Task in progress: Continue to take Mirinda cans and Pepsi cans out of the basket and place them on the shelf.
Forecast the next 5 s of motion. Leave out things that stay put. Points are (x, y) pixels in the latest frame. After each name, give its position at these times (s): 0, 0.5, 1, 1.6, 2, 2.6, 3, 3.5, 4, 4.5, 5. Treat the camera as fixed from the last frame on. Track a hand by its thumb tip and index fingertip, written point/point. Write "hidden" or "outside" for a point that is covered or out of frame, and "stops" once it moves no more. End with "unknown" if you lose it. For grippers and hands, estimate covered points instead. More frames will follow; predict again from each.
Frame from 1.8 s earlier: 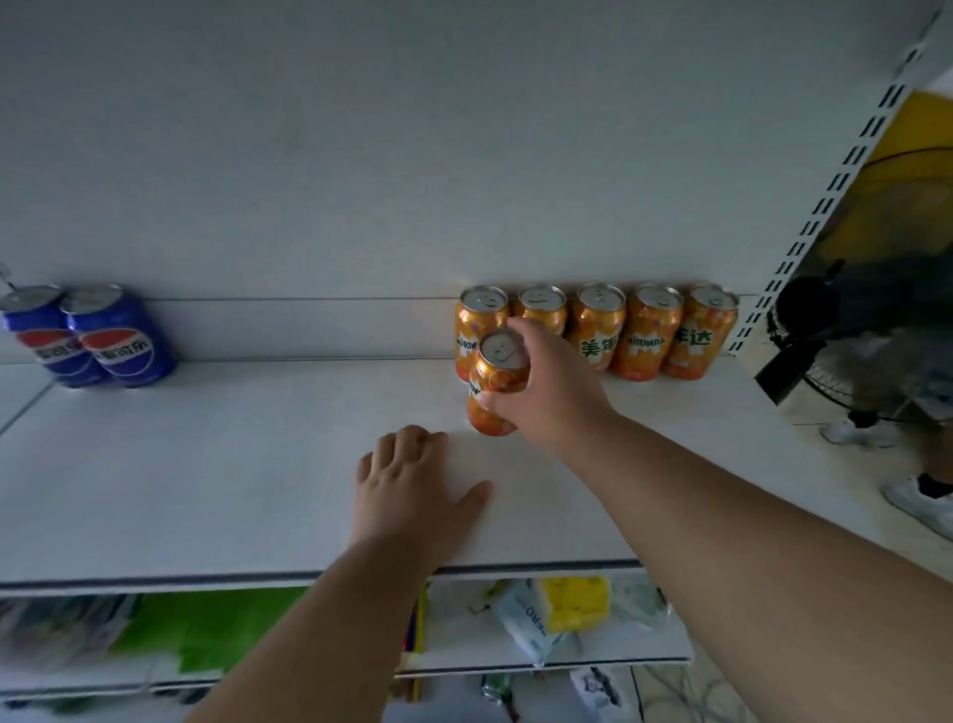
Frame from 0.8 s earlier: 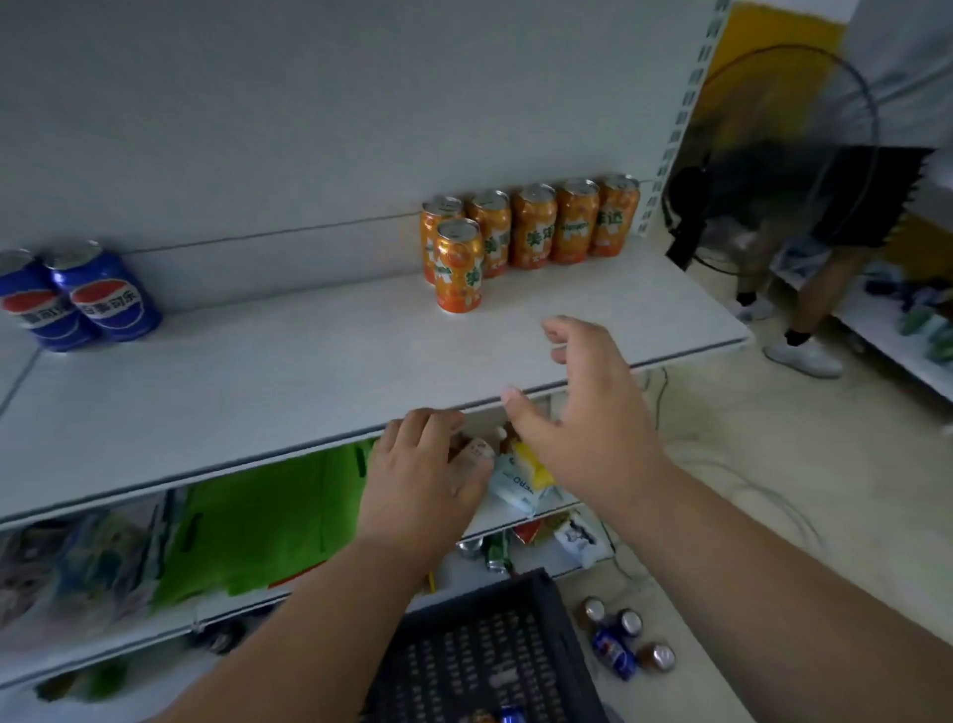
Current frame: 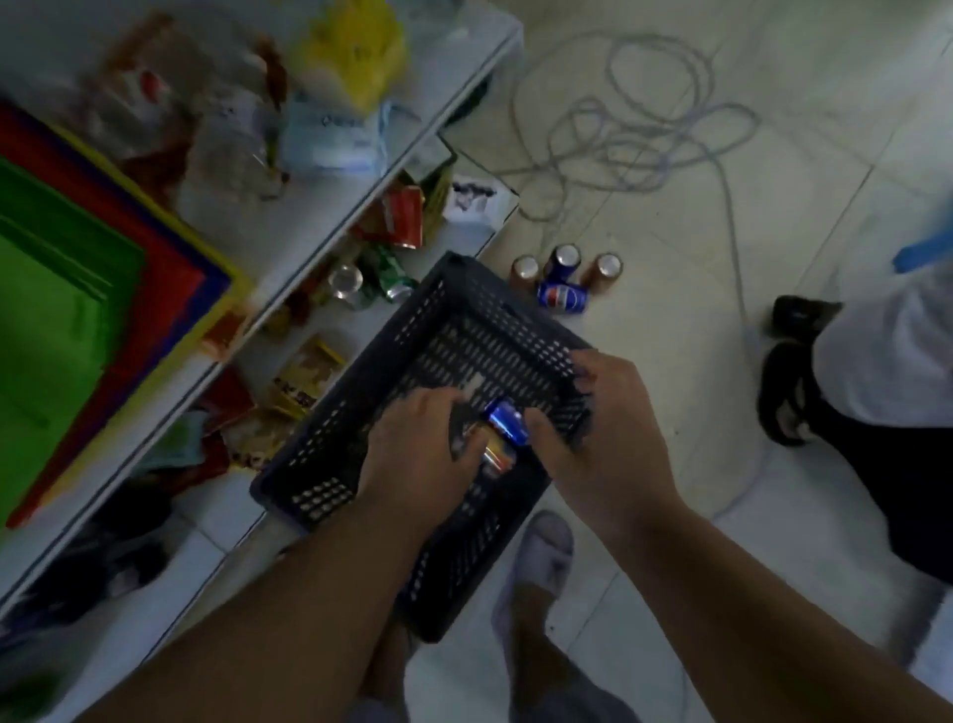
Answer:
orange Mirinda can: (494, 450) (494, 450) (484, 450) (426, 447) (428, 454) (337, 494) hidden hidden hidden hidden hidden
blue Pepsi can: (508, 422) (508, 422) (508, 422) (486, 416) (492, 415) (467, 414) hidden hidden hidden hidden hidden
left hand: (484, 432)/(458, 397) (483, 441)/(459, 436) (482, 443)/(469, 453) (450, 447)/(414, 439) (453, 459)/(416, 442) (387, 496)/(316, 468) unknown
right hand: (530, 413)/(565, 358) (485, 437)/(505, 398) (480, 436)/(499, 401) (471, 430)/(485, 395) (493, 427)/(504, 403) (426, 448)/(463, 362) unknown

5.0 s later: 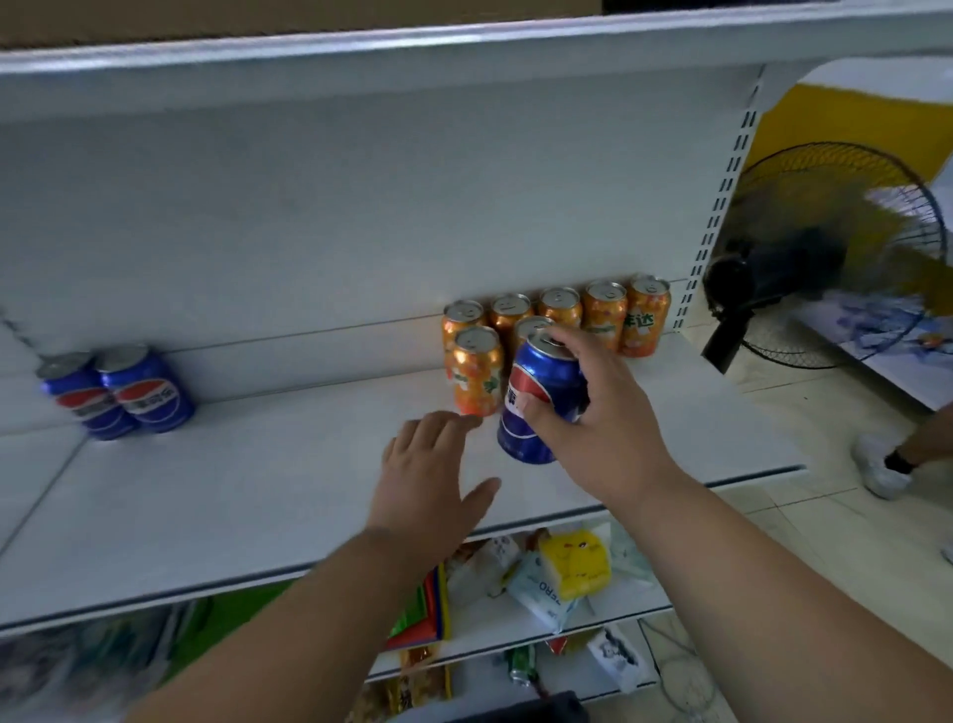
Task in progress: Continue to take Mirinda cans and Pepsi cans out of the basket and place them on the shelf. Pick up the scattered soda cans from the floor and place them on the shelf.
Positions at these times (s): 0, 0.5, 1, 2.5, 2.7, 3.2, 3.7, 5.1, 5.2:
blue Pepsi can: (541, 397) (184, 420) (178, 421) (202, 382) stops
left hand: (498, 476)/(477, 413) (193, 512)/(173, 443) (165, 503)/(150, 458) outside outside outside outside outside outside
right hand: (521, 401)/(541, 332) (160, 435)/(181, 370) (168, 447)/(175, 383) outside outside outside outside outside outside

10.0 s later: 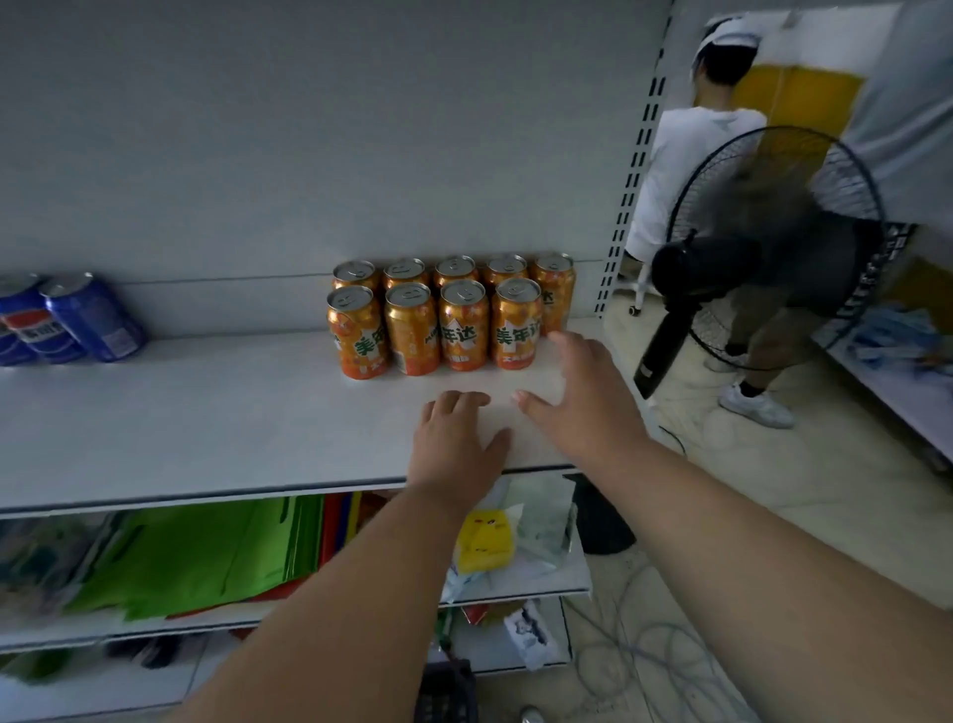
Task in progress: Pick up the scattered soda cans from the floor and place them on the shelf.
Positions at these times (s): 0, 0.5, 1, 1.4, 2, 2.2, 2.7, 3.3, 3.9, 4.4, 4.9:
left hand: (506, 425)/(485, 393) (548, 683)/(523, 625) outside outside outside outside outside outside outside outside outside
right hand: (513, 391)/(549, 333) (588, 643)/(611, 562) outside outside outside outside outside outside outside outside outside

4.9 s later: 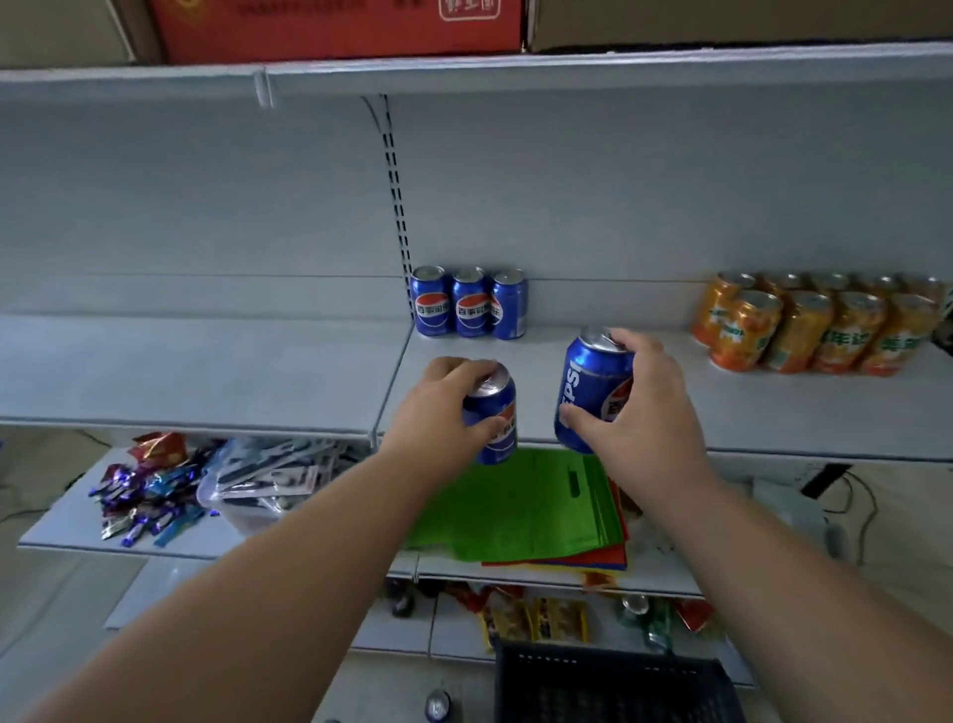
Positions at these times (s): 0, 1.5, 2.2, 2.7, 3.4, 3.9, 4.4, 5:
blue Pepsi can: (491, 413) (418, 320) (418, 320) (418, 320) hidden hidden hidden hidden
blue Pepsi can: (594, 391) (462, 324) (458, 321) (458, 321) hidden hidden hidden hidden
blue Pepsi can: (438, 707) (438, 707) (438, 707) (438, 707) (438, 707) (438, 707) (428, 711) outside
left hand: (499, 419)/(493, 362) (455, 393)/(439, 367) (425, 435)/(413, 408) (276, 610)/(275, 573) outside/(318, 721) outside outside outside/(280, 704)
right hand: (563, 411)/(610, 332) (457, 353)/(468, 296) (416, 398)/(443, 340) (294, 561)/(333, 497) outside/(395, 713) outside/(411, 719) (419, 722)/(428, 693) outside/(354, 690)

